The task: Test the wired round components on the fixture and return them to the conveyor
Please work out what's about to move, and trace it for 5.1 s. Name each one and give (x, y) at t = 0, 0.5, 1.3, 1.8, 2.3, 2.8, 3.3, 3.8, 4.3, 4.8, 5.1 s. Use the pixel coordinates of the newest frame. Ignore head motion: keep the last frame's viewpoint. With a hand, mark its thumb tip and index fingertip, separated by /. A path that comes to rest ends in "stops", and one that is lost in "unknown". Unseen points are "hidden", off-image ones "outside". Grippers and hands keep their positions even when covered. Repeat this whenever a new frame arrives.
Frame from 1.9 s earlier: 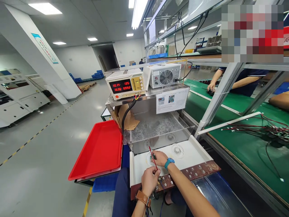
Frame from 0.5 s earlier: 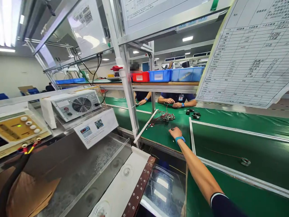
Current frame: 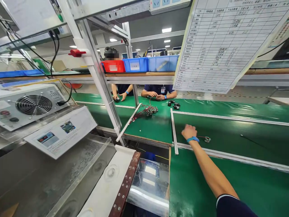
round component with red and black wires: (207, 139) (193, 125) outside outside outside outside outside stops
right hand: (184, 130)/(185, 127) (191, 126)/(192, 119) outside outside outside outside outside outside outside stops

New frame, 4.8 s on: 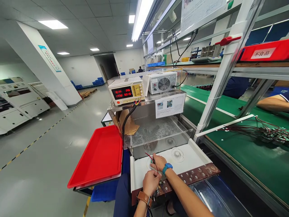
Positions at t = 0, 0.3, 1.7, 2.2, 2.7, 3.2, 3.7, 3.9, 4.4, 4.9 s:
round component with red and black wires: (153, 160) (153, 161) outside hidden hidden hidden hidden hidden hidden hidden
round component with red and black wires: hidden hidden hidden hidden outside (151, 159) (152, 160) stops
right hand: (152, 165)/(153, 159) (152, 165)/(153, 159) outside unknown

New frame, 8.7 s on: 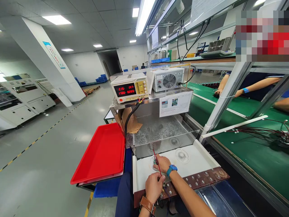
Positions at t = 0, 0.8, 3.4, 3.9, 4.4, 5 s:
round component with red and black wires: hidden hidden hidden (170, 170) (157, 160) (157, 161)

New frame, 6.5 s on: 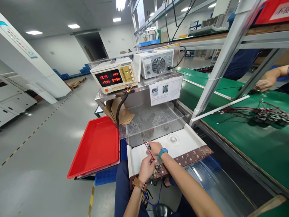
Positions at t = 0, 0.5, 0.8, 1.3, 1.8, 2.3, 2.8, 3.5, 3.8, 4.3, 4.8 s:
round component with red and black wires: (149, 148) (148, 149) (148, 148) (148, 148) (149, 148) (148, 148) (148, 148) (145, 151) stops

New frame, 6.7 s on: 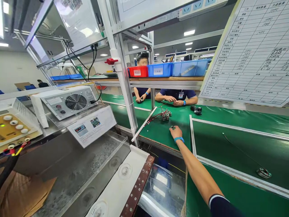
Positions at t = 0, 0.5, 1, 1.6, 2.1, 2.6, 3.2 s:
round component with red and black wires: (172, 128) (177, 119) (177, 119) hidden hidden hidden hidden
round component with red and black wires: (264, 173) (264, 173) (234, 156) outside outside outside outside
right hand: (171, 128)/(173, 126) (192, 140)/(191, 136) (223, 151)/(225, 148) outside outside/(97, 209) outside/(95, 215) outside/(97, 214)

